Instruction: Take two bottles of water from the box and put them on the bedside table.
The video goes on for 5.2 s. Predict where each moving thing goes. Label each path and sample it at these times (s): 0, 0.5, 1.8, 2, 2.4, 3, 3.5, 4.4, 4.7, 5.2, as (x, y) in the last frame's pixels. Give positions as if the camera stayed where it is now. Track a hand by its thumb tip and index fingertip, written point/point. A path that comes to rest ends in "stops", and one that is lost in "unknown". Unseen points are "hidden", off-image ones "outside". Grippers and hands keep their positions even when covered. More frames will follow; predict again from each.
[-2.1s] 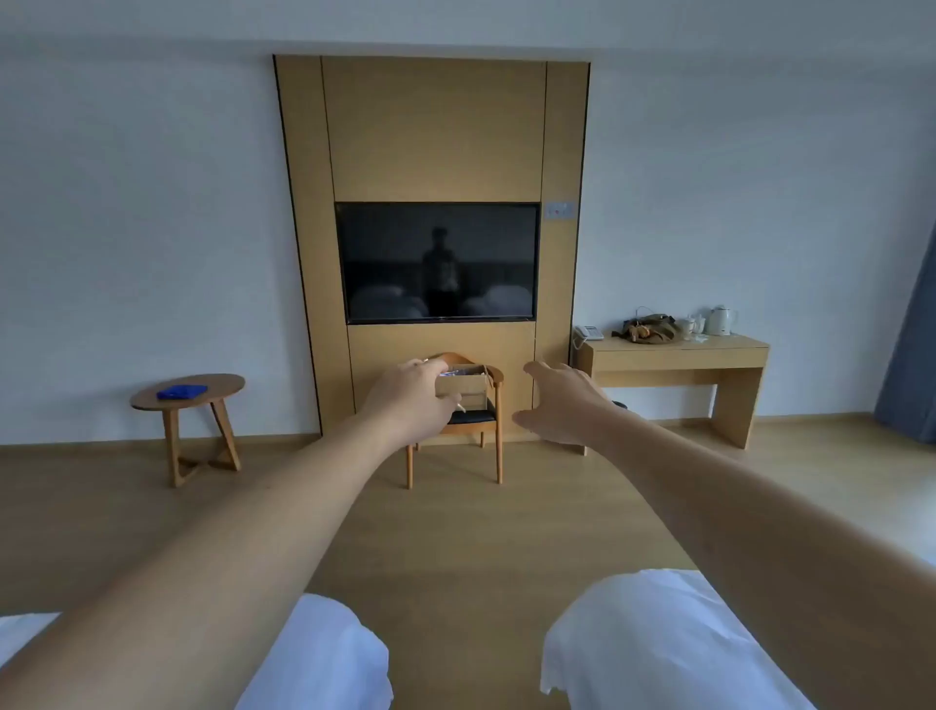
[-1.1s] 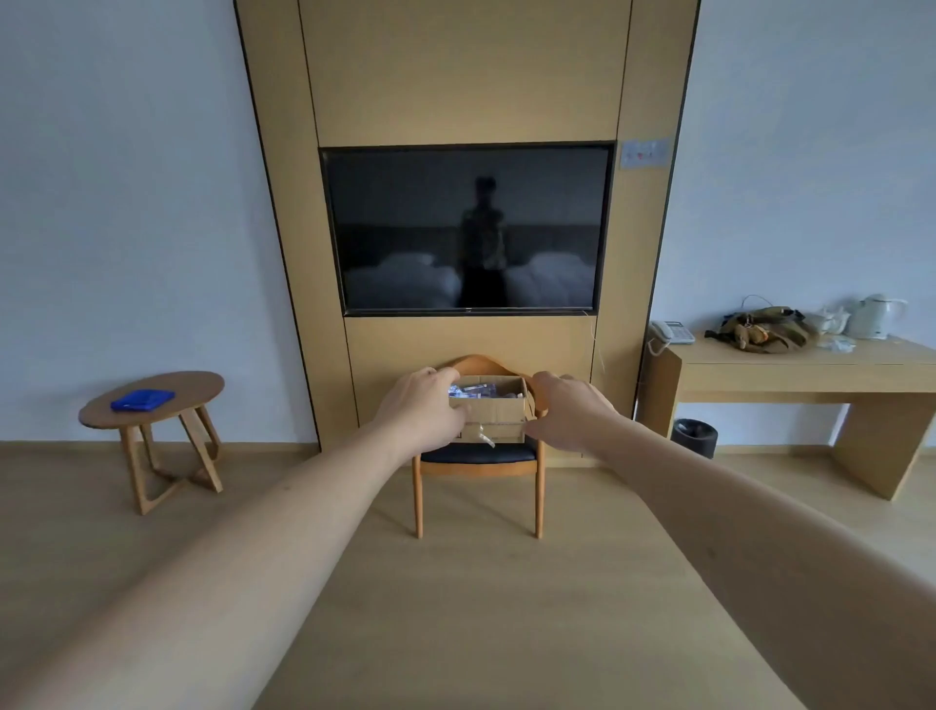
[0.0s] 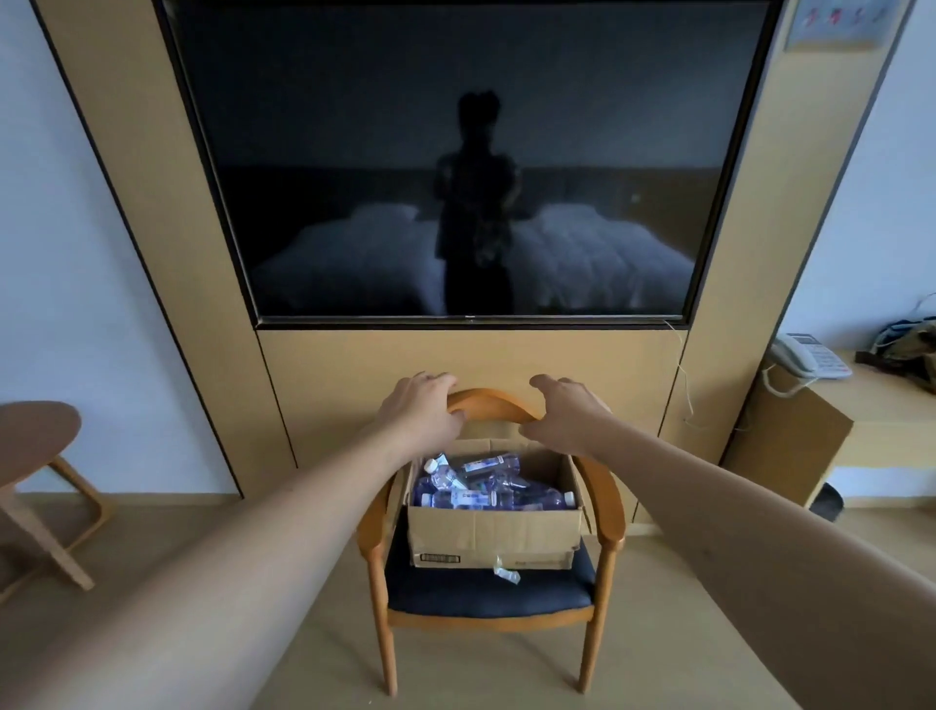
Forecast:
clear water bottle with white cap: hidden hidden hidden (470, 462) (470, 417) (496, 312) (542, 292) (928, 546) hidden hidden
clear water bottle with white cap: (459, 499) (459, 499) (474, 492) (490, 480) (501, 442) (528, 337) (572, 294) outside hidden hidden
left hand: (467, 406)/(458, 378) (458, 396)/(453, 387) (467, 479)/(458, 473) (472, 465)/(465, 459) (477, 420)/(465, 408) (507, 305)/(488, 289) (552, 262)/(548, 262) outside unknown
right hand: (524, 427)/(527, 387) (492, 410)/(494, 387) (492, 501)/(488, 495) (509, 491)/(505, 485) (517, 462)/(515, 457) (522, 356)/(520, 349) (563, 310)/(571, 303) outside unknown

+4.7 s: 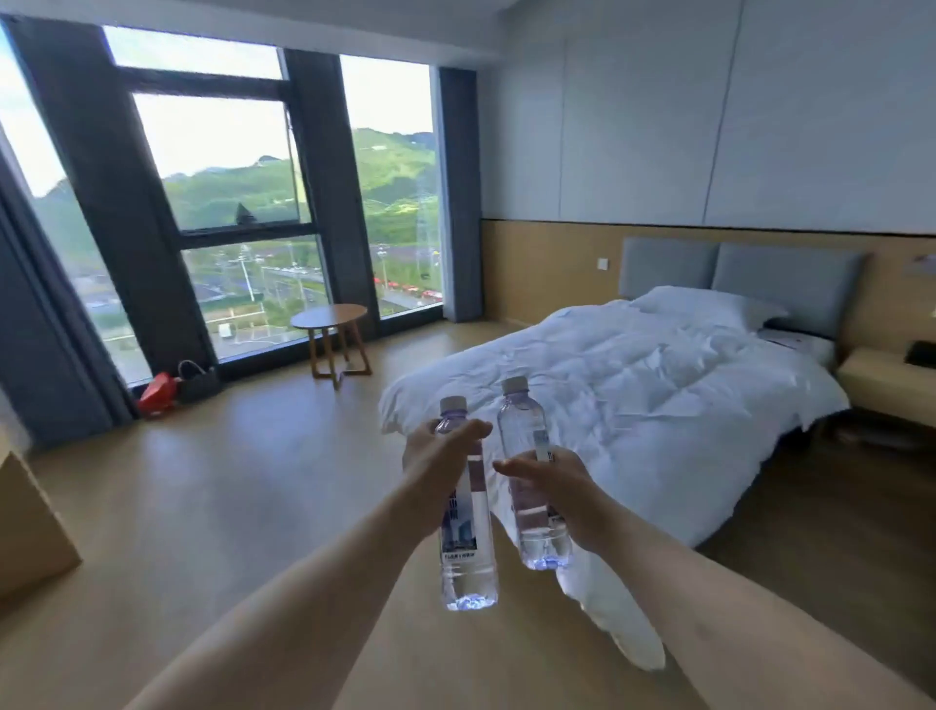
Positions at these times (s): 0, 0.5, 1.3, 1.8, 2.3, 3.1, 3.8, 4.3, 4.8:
clear water bottle with white cap: (464, 505) (753, 400) (918, 327) outside outside outside outside (932, 307) outside
clear water bottle with white cap: (532, 476) (813, 419) outside outside outside outside outside outside outside
left hand: (494, 427)/(479, 431) (773, 390)/(755, 393) outside/(930, 348) outside outside outside outside (935, 321)/(934, 317) outside
right hand: (494, 471)/(512, 477) (764, 416)/(787, 438) outside outside outside outside outside outside outside

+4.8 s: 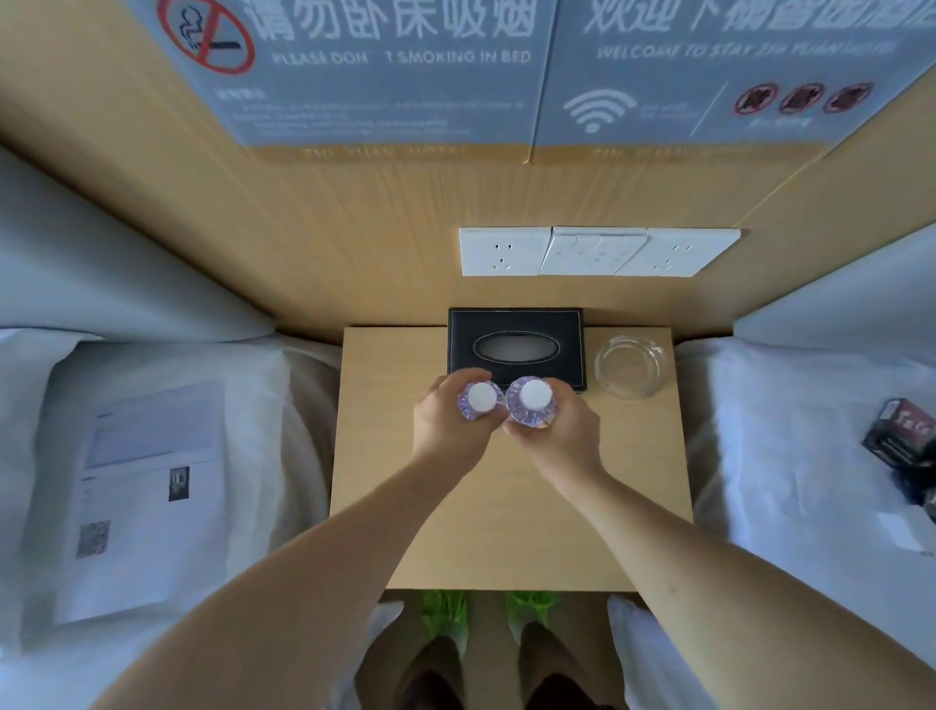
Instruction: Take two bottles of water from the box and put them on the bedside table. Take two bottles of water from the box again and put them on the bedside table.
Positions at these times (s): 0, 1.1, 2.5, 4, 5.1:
clear water bottle with white cap: (480, 401) (476, 414) (511, 645) hidden hidden
clear water bottle with white cap: (531, 403) (525, 413) (543, 628) hidden hidden
left hand: (498, 410)/(488, 376) (470, 424)/(481, 390) unknown

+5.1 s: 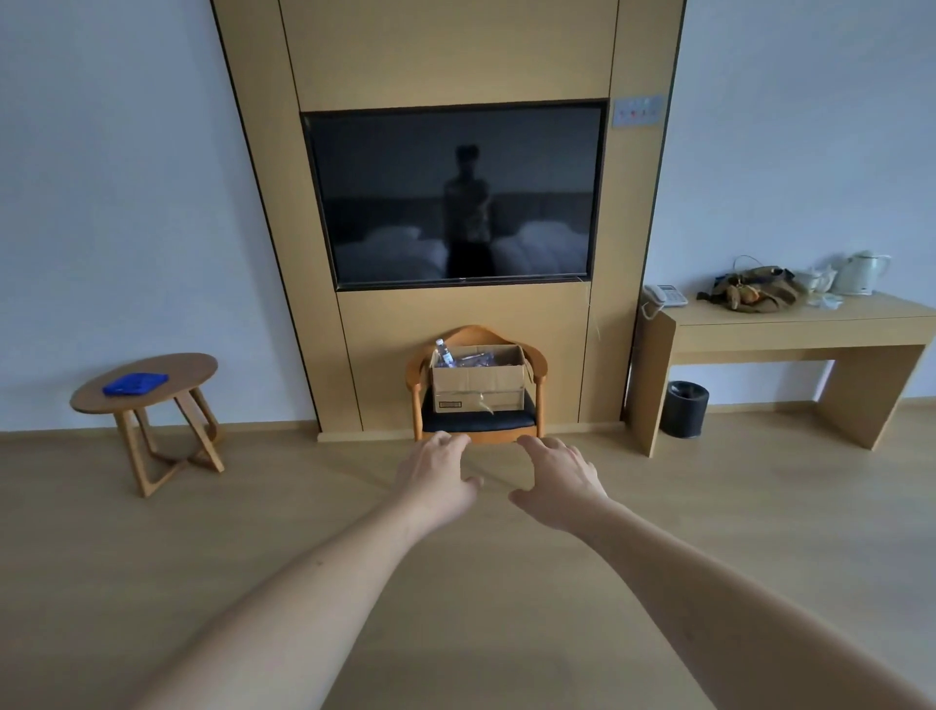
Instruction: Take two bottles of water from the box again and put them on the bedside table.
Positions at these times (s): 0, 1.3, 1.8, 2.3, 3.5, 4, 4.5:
clear water bottle with white cap: (443, 356) (443, 356) (443, 356) (445, 353) (453, 330) (486, 295) (542, 275)
clear water bottle with white cap: (472, 360) (472, 360) (472, 360) (472, 359) (472, 355) (514, 304) (576, 287)
left hand: (483, 476)/(467, 437) (457, 325)/(454, 322) (456, 326)/(451, 324) (451, 345)/(441, 345) (461, 321)/(452, 321) (490, 279)/(483, 277) (556, 257)/(554, 257)
right hand: (511, 493)/(517, 435) (473, 332)/(476, 317) (471, 331)/(473, 323) (462, 352)/(463, 349) (473, 346)/(471, 339) (500, 286)/(508, 285) (556, 261)/(569, 265)

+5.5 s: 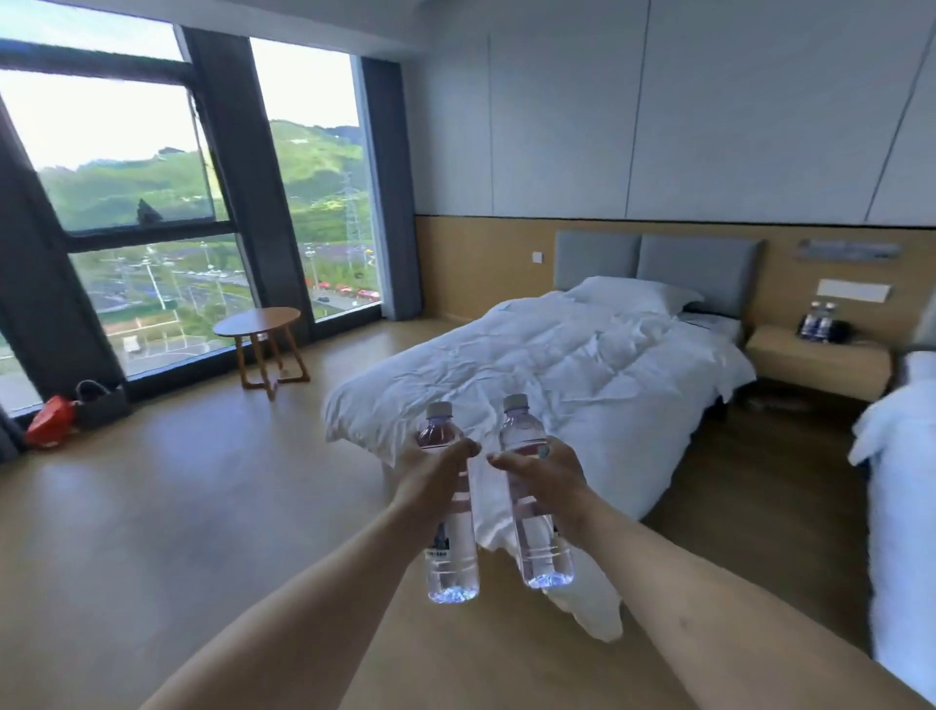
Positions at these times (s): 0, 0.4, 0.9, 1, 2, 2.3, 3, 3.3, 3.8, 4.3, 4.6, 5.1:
clear water bottle with white cap: (448, 505) (652, 431) (727, 348) (737, 338) (834, 295) (836, 276) (842, 264) (847, 259) (831, 272) (823, 295) (824, 306) (825, 308)
clear water bottle with white cap: (534, 493) (727, 447) (789, 368) (798, 360) (889, 306) (878, 285) (878, 266) (878, 265) (857, 279) (851, 303) (847, 311) (846, 308)
left hand: (480, 452)/(456, 441) (683, 401)/(661, 394) (762, 334)/(748, 331) (773, 324)/(758, 321) (857, 287)/(839, 286) (857, 269)/(842, 269) (856, 251)/(842, 263) (858, 250)/(844, 260) (840, 275)/(833, 277) (830, 303)/(822, 302) (830, 313)/(821, 312) (829, 318)/(822, 312)
right hand: (488, 460)/(504, 465) (685, 404)/(705, 416) (767, 333)/(793, 351) (778, 328)/(804, 344) (869, 288)/(885, 301) (864, 269)/(876, 282) (871, 251)/(867, 264) (869, 254)/(871, 262) (849, 272)/(855, 282) (842, 304)/(855, 306) (841, 313)/(849, 314) (841, 312)/(845, 308)

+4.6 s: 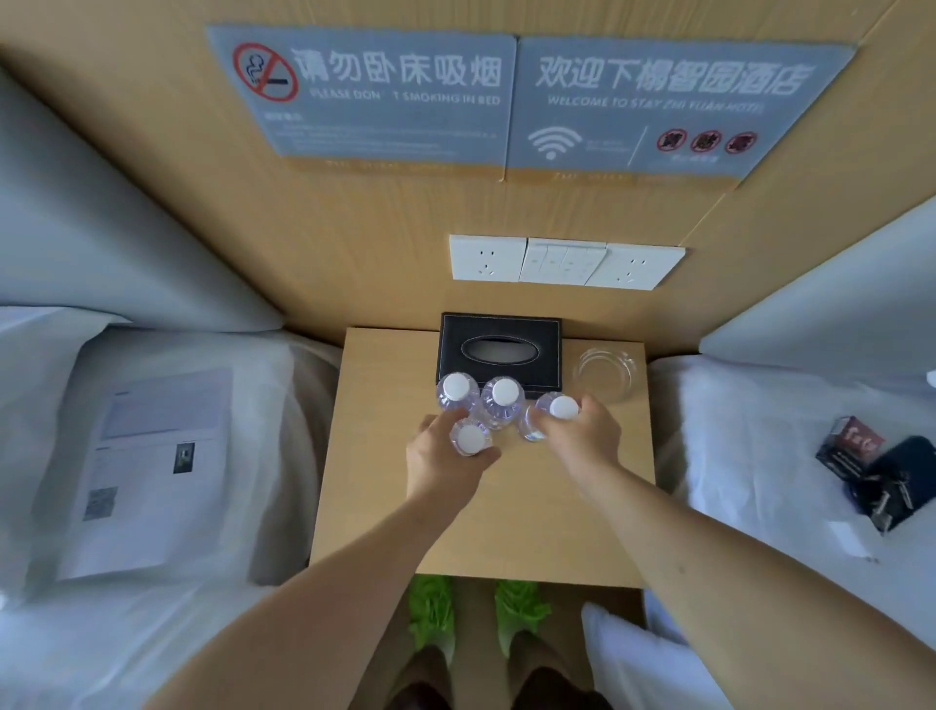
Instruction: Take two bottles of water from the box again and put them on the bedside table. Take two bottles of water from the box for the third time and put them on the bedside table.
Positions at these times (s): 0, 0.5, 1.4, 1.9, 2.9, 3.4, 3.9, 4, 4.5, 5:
clear water bottle with white cap: (471, 438) (476, 429) (468, 433) (470, 464) hidden hidden hidden hidden hidden hidden
clear water bottle with white cap: (548, 416) (542, 398) (544, 402) (543, 425) hidden hidden hidden hidden hidden hidden
left hand: (497, 451)/(470, 411) (498, 446)/(473, 425) (490, 450)/(454, 410) (505, 369)/(481, 326) unknown
right hand: (531, 413)/(555, 407) (529, 398)/(541, 392) (525, 416)/(554, 396) (551, 387)/(579, 345) unknown

